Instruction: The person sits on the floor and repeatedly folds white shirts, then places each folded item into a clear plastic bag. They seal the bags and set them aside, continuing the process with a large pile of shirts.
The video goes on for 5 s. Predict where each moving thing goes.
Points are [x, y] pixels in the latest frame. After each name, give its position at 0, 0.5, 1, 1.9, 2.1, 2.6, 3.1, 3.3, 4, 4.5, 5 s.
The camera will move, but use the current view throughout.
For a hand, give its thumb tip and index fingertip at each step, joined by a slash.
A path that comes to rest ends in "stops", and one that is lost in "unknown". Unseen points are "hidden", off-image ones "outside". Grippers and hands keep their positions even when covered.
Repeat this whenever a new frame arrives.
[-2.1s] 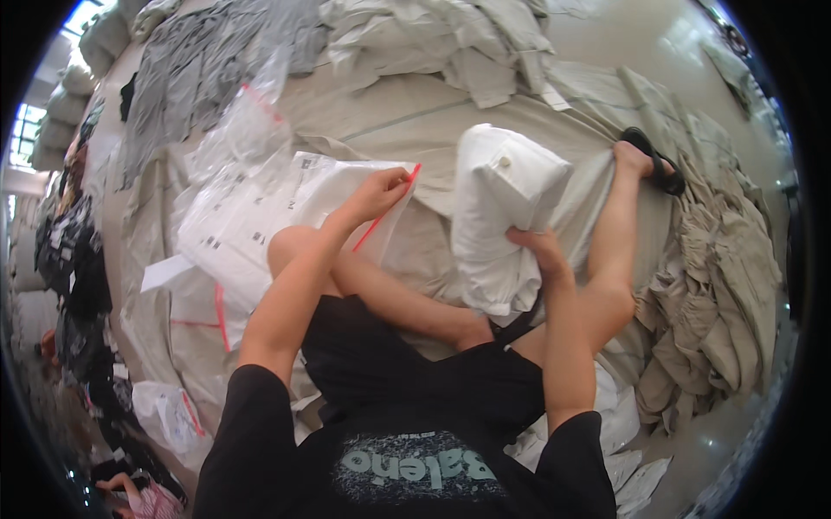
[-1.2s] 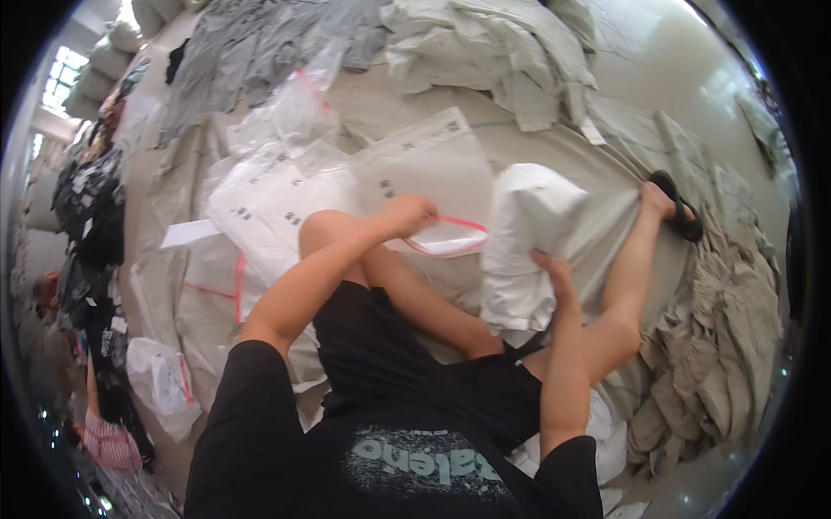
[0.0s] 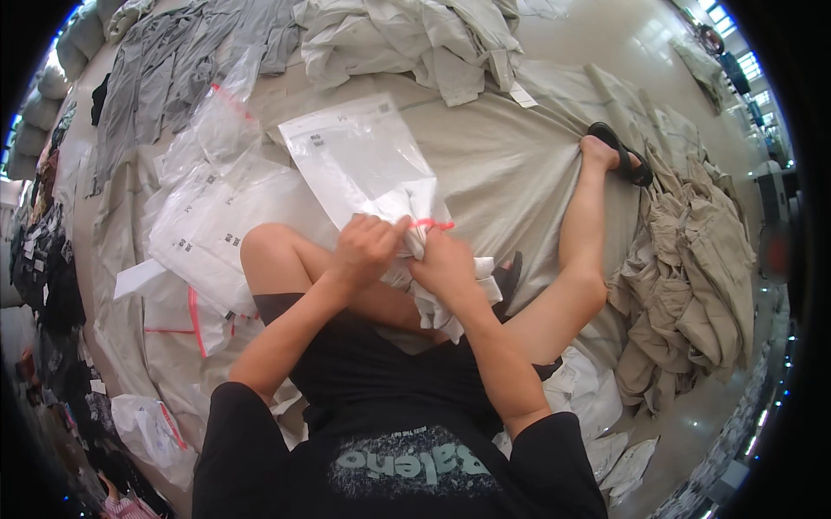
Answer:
folded white shirt: [422, 240] [407, 223] [424, 203] [425, 185] [429, 186] [423, 188] [422, 197] [419, 197] [420, 204] [427, 181] [419, 157]
clear plastic bag with red zipper: [364, 166] [408, 158] [423, 152] [419, 163] [421, 165] [417, 168] [417, 170] [414, 171] [414, 175] [427, 177] [421, 160]
left hand: [396, 235]/[408, 215] [367, 232]/[364, 221] [379, 253]/[372, 243] [386, 228]/[382, 223] [391, 227]/[387, 222] [386, 239]/[382, 232] [393, 243]/[389, 236] [390, 245]/[383, 238] [375, 243]/[377, 237] [345, 155]/[345, 157] [311, 131]/[310, 129]
right hand: [416, 255]/[429, 246] [409, 223]/[410, 215] [422, 195]/[430, 180] [413, 212]/[422, 186] [410, 216]/[413, 187] [423, 223]/[439, 191] [402, 253]/[400, 228] [419, 227]/[435, 192] [488, 223]/[486, 210] [496, 171]/[491, 166] [520, 158]/[514, 162]

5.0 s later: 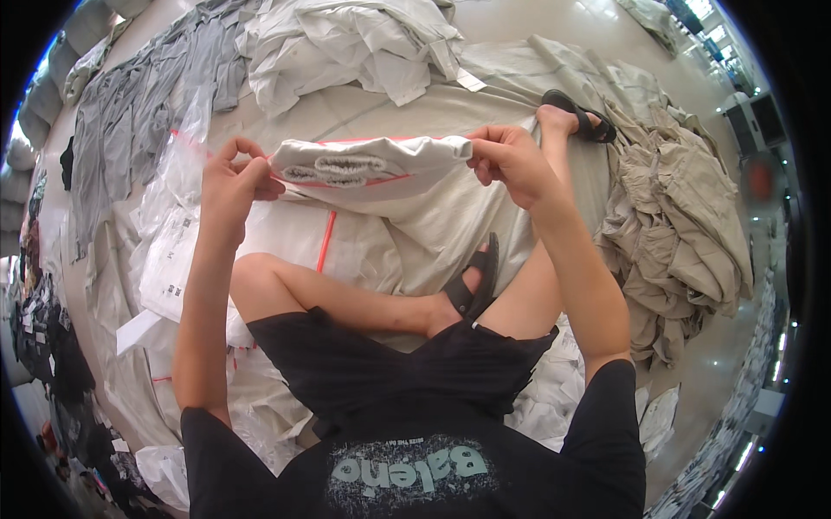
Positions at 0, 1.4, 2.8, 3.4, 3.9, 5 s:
folded white shirt: [367, 163] [314, 161] [398, 202] [392, 192] [524, 245] hidden
clear plastic bag with red zipper: [370, 166] [320, 154] [398, 202] [391, 195] [522, 248] hidden
left hand: [264, 161]/[262, 160] [431, 139]/[430, 130] [359, 175]/[342, 181] [361, 157]/[367, 162] [335, 175]/[337, 184] [351, 206]/[347, 205]
right hand: [466, 143]/[461, 148] [440, 141]/[432, 136] [379, 193]/[390, 160] [444, 156]/[445, 156] [594, 245]/[583, 225] [441, 120]/[436, 116]

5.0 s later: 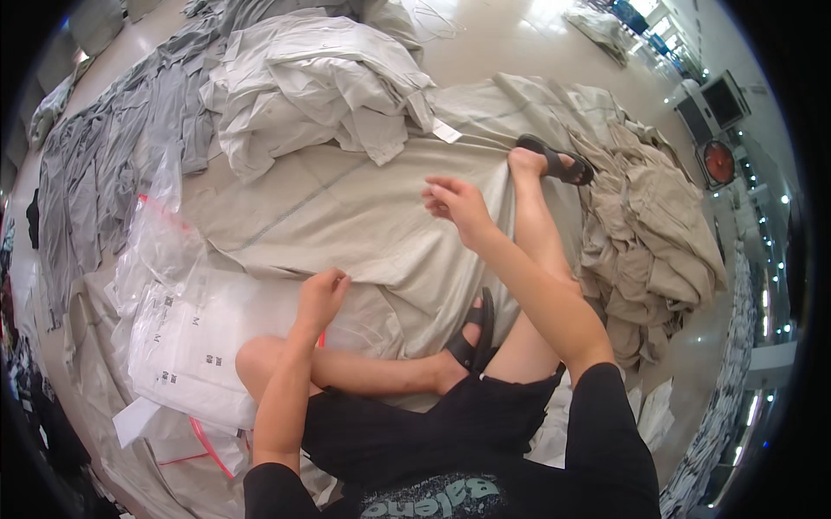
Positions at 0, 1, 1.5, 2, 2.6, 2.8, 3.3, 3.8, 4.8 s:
white collared shirt with tag: [340, 65] [358, 67] [380, 171] [385, 245] [357, 196] [343, 260] [388, 337] [374, 257] [356, 227]
left hand: [348, 279]/[344, 279] [341, 264]/[334, 254] [343, 267]/[341, 246] [296, 291]/[309, 274] [190, 116]/[195, 122] [181, 138]/[182, 148] [215, 330]/[212, 322] [195, 261]/[191, 251] [276, 287]/[248, 290]
right hand: [435, 186]/[427, 181] [417, 98]/[420, 106] [379, 231]/[358, 217] [397, 304]/[384, 286] [488, 27]/[462, 23] [477, 179]/[472, 170] [567, 212]/[554, 198] [565, 153]/[550, 141] [440, 235]/[435, 214]

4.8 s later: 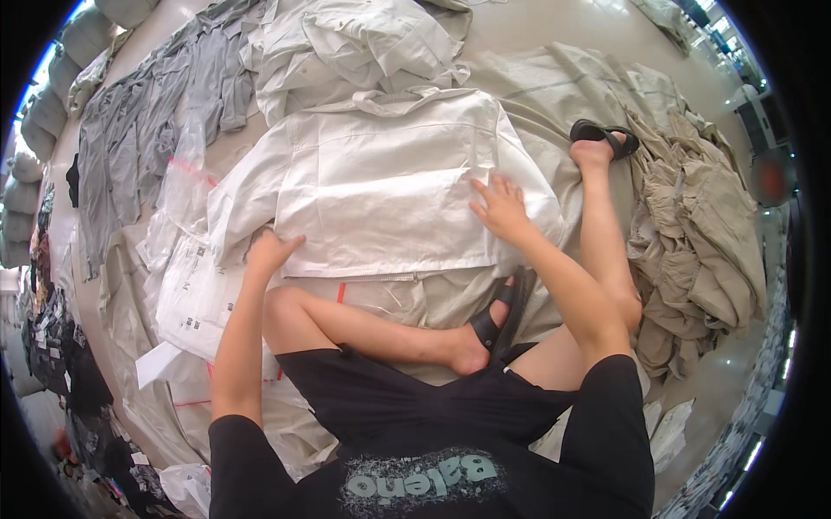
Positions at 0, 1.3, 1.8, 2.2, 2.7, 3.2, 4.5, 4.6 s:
white collared shirt with tag: [387, 184] [380, 206] [389, 181] [430, 197] [436, 193] [446, 189] [424, 204] [422, 204]
left hand: [303, 239]/[276, 241] [195, 226]/[192, 228] [450, 149]/[444, 128] [417, 293]/[415, 259] [387, 220]/[387, 202] [369, 150]/[365, 123] [404, 222]/[401, 203] [388, 215]/[397, 206]
right hand: [476, 201]/[473, 178] [336, 163]/[341, 131] [420, 155]/[406, 148] [468, 200]/[509, 175] [544, 160]/[538, 165] [573, 160]/[558, 145] [510, 179]/[502, 175] [492, 184]/[486, 180]

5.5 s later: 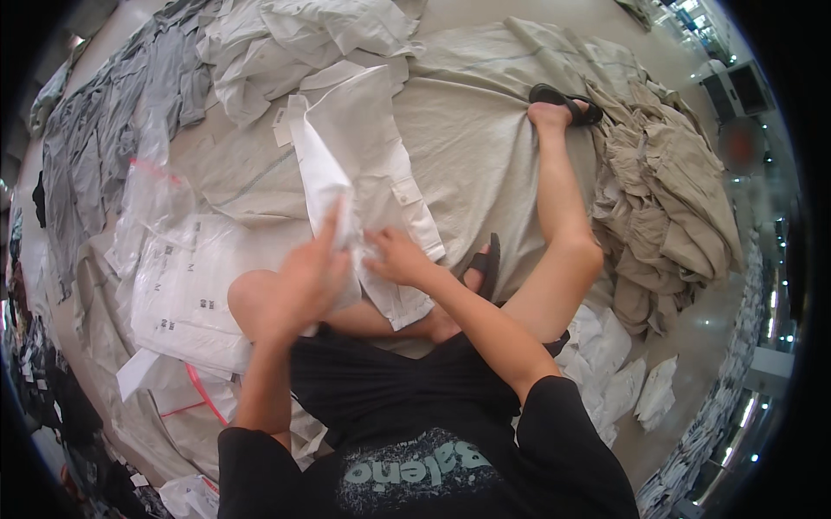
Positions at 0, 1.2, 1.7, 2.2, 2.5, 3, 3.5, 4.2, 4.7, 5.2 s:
white collared shirt with tag: [364, 182] [361, 193] [358, 188] [356, 173] [371, 228] stops
left hand: [337, 258]/[327, 204] [417, 297]/[406, 258] [383, 214]/[376, 182] [381, 202]/[368, 179] [364, 224]/[365, 203] [343, 241]/[330, 234] [340, 244]/[328, 248] [358, 249]/[308, 224] [357, 233]/[336, 216] [361, 246]/[334, 222]
right hand: [378, 248]/[374, 232] [367, 121]/[369, 125] [363, 97]/[384, 85] [395, 109]/[386, 100] [457, 251]/[441, 244] [413, 249]/[410, 240] [370, 252]/[366, 220] [352, 183]/[362, 161] [369, 233]/[384, 229] [408, 232]/[415, 208]

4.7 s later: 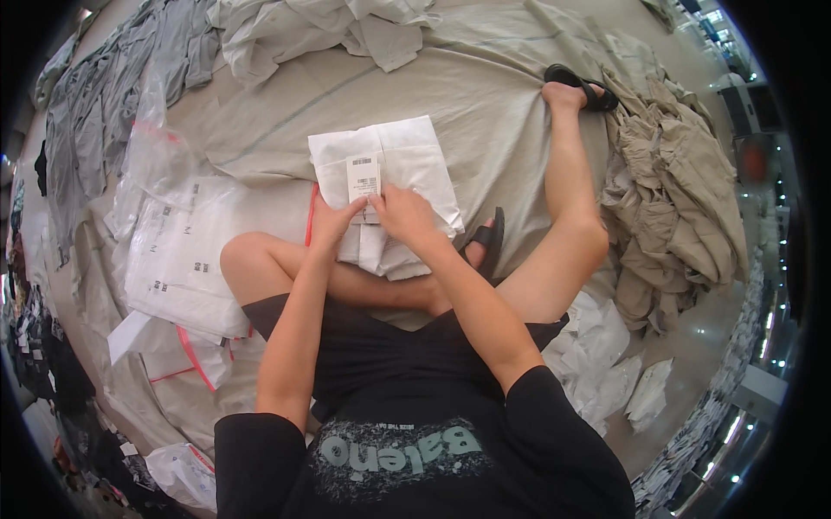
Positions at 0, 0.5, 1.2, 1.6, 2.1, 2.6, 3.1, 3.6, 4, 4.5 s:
white collared shirt with tag: [386, 188] [385, 194] [392, 178] [424, 180] [470, 180] [477, 178] [470, 169] [466, 177] [447, 236] [377, 276]
clear plastic bag with red zipper: [218, 227] [218, 227] [218, 227] [218, 238] [251, 199] [327, 177] [327, 179] [336, 173] [299, 151] [262, 162]
left hand: [364, 197]/[344, 179] [367, 211]/[341, 185] [425, 233]/[399, 200] [316, 215]/[308, 213] [315, 150]/[313, 147] [439, 205]/[438, 204] [413, 188]/[413, 188] [340, 209]/[340, 204] [302, 189]/[307, 163] [312, 223]/[322, 204]
right hand: [376, 199]/[392, 196] [417, 200]/[426, 178] [385, 207]/[409, 174] [427, 185]/[428, 171] [499, 189]/[492, 157] [513, 160]/[500, 132] [474, 183]/[468, 170] [467, 191]/[457, 180] [478, 264]/[456, 239] [430, 275]/[401, 251]

